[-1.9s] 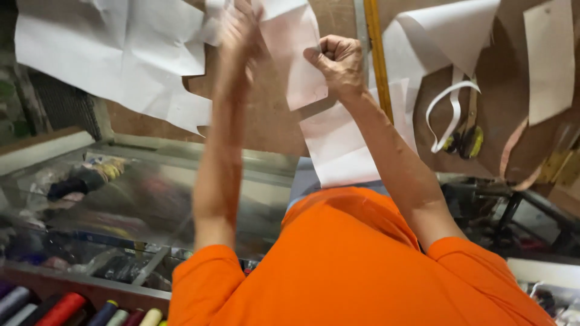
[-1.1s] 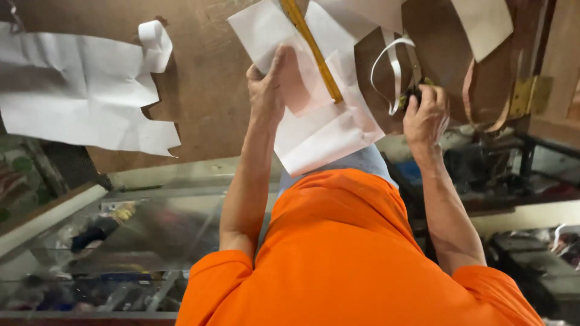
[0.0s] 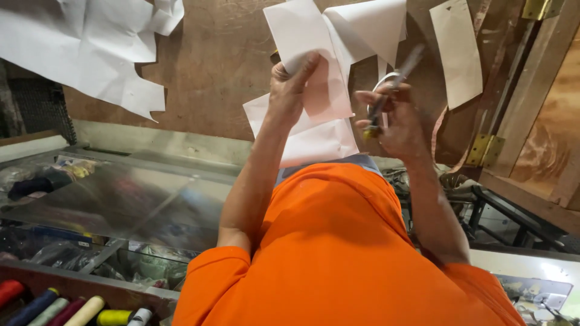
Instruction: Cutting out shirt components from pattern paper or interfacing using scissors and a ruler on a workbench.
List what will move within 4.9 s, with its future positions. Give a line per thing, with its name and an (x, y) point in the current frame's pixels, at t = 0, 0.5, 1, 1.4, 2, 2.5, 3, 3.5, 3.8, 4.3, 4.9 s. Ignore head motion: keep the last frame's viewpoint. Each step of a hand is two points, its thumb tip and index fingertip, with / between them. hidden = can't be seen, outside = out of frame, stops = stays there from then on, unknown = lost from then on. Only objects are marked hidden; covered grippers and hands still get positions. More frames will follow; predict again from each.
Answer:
white interfacing collar piece: (310, 56) (309, 74) (314, 74) (308, 69) (304, 66) (304, 64) (305, 67) (307, 69) (306, 64) (303, 53) (308, 59)
scissors with yellow-black handles: (388, 93) (359, 97) (362, 94) (339, 118) (328, 111) (328, 108) (327, 105) (327, 97) (330, 103) stops
left hand: (314, 58)/(316, 60) (305, 55)/(309, 59) (328, 83)/(321, 71) (321, 72)/(318, 65) (321, 70)/(313, 68) (321, 68)/(313, 65) (321, 72)/(311, 64) (325, 78)/(318, 68) (300, 45)/(304, 46) (299, 37)/(300, 39) (307, 41)/(309, 47)
right hand: (390, 87)/(384, 94) (331, 126)/(354, 102) (337, 126)/(356, 100) (346, 154)/(339, 132) (336, 143)/(333, 121) (335, 148)/(333, 120) (337, 144)/(333, 115) (332, 137)/(333, 105) (337, 144)/(336, 114) (337, 149)/(342, 110) (333, 142)/(337, 106)

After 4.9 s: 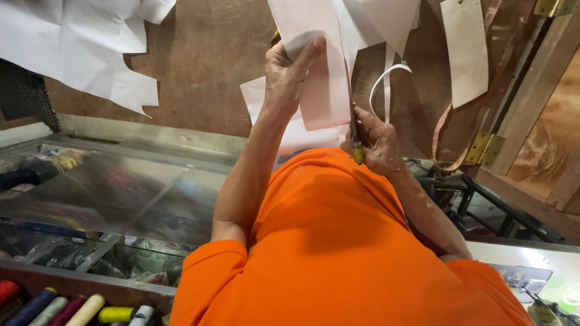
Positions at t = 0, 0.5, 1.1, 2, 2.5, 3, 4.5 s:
white interfacing collar piece: (319, 60) (323, 62) (325, 64) (324, 63) (323, 63) (324, 64) (330, 74)
scissors with yellow-black handles: (353, 116) (354, 109) (354, 102) (355, 103) (355, 101) (355, 101) (359, 83)
left hand: (320, 41)/(320, 46) (325, 48)/(325, 51) (325, 50)/(327, 54) (314, 34)/(317, 42) (316, 33)/(315, 48) (315, 35)/(317, 48) (328, 50)/(327, 60)
right hand: (341, 144)/(346, 107) (343, 134)/(347, 98) (342, 130)/(345, 94) (348, 136)/(346, 101) (346, 132)/(346, 100) (344, 132)/(345, 106) (348, 115)/(346, 92)

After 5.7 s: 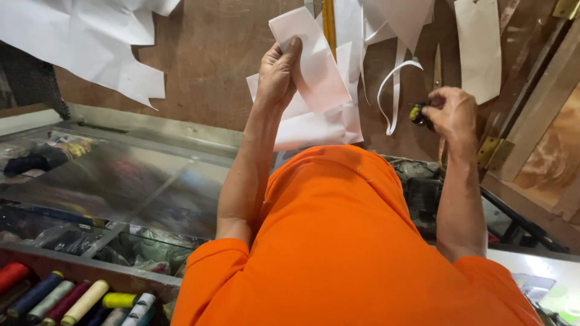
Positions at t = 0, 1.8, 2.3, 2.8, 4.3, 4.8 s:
white interfacing collar piece: (311, 60) (338, 83) (319, 69) (301, 50) (293, 61) (292, 53)
scissors with yellow-black handles: (434, 95) (421, 109) stops
left hand: (297, 39)/(303, 37) (282, 171)/(295, 168) (265, 136)/(274, 138) (221, 103)/(235, 86) (229, 113)/(219, 95) (293, 153)/(285, 135)
right hand: (419, 112)/(426, 97) (379, 18)/(380, 9) unknown

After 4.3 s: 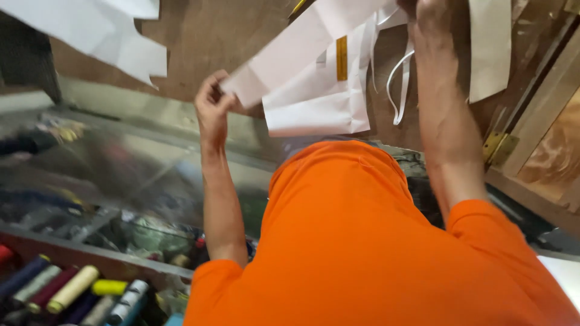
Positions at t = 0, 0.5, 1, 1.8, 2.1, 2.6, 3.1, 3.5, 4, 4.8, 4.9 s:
white interfacing collar piece: (304, 41) (303, 31) outside (283, 59) (294, 67) (303, 64) (295, 70) (290, 78) (285, 84) (287, 91) (287, 91)
scissors with yellow-black handles: (438, 90) (438, 90) (438, 90) (438, 90) (438, 90) (438, 90) (436, 88) (435, 91) (389, 119) (305, 112) (303, 111)
left hand: (233, 94)/(224, 74) (298, 137)/(291, 120) (276, 11)/(271, 3) (239, 2)/(241, 5) (246, 6)/(248, 5) (311, 93)/(273, 66) (310, 95)/(294, 67) (302, 100)/(288, 72) (299, 105)/(281, 77) (297, 108)/(278, 75) (297, 109)/(277, 75)

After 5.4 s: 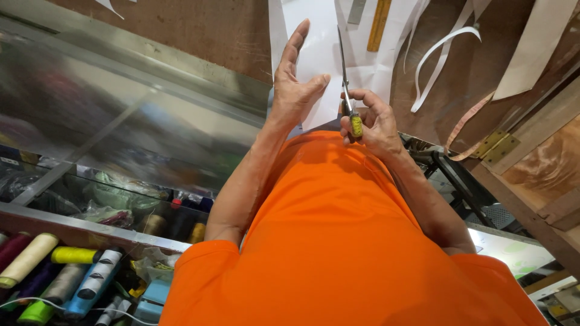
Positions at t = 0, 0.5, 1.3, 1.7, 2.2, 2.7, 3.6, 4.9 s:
white interfacing collar piece: (317, 51) (318, 52) (317, 52) (319, 51) (321, 53) (318, 51) (333, 41) outside
scissors with yellow-black handles: (348, 96) (346, 90) (345, 79) (345, 70) (347, 56) (367, 52) (373, 56) (384, 55)
left hand: (323, 77)/(306, 25) (323, 81)/(307, 27) (325, 88)/(310, 35) (325, 92)/(313, 39) (330, 97)/(317, 45) (324, 84)/(309, 32) (348, 65)/(327, 13) outside
right hand: (341, 118)/(343, 98) (339, 112)/(342, 91) (336, 100)/(341, 84) (337, 88)/(340, 75) (338, 76)/(343, 65) (353, 77)/(360, 55) (349, 84)/(365, 57) (373, 86)/(368, 55)

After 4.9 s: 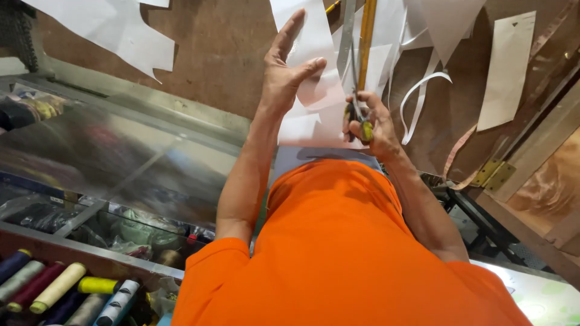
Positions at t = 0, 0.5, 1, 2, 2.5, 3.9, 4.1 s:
white interfacing collar piece: (308, 41) (311, 51) (314, 51) (317, 57) (318, 58) (323, 59) (324, 60)
scissors with yellow-black handles: (356, 100) (346, 107) (346, 109) (347, 106) (347, 107) (349, 103) (350, 100)
left hand: (326, 61)/(302, 14) (330, 71)/(303, 22) (333, 73)/(307, 26) (333, 94)/(315, 44) (317, 66)/(309, 40) (328, 89)/(316, 42) (328, 93)/(319, 47)
right hand: (352, 123)/(349, 101) (337, 129)/(339, 105) (336, 135)/(341, 108) (335, 129)/(345, 103) (337, 134)/(342, 108) (335, 125)/(345, 100) (334, 121)/(345, 97)

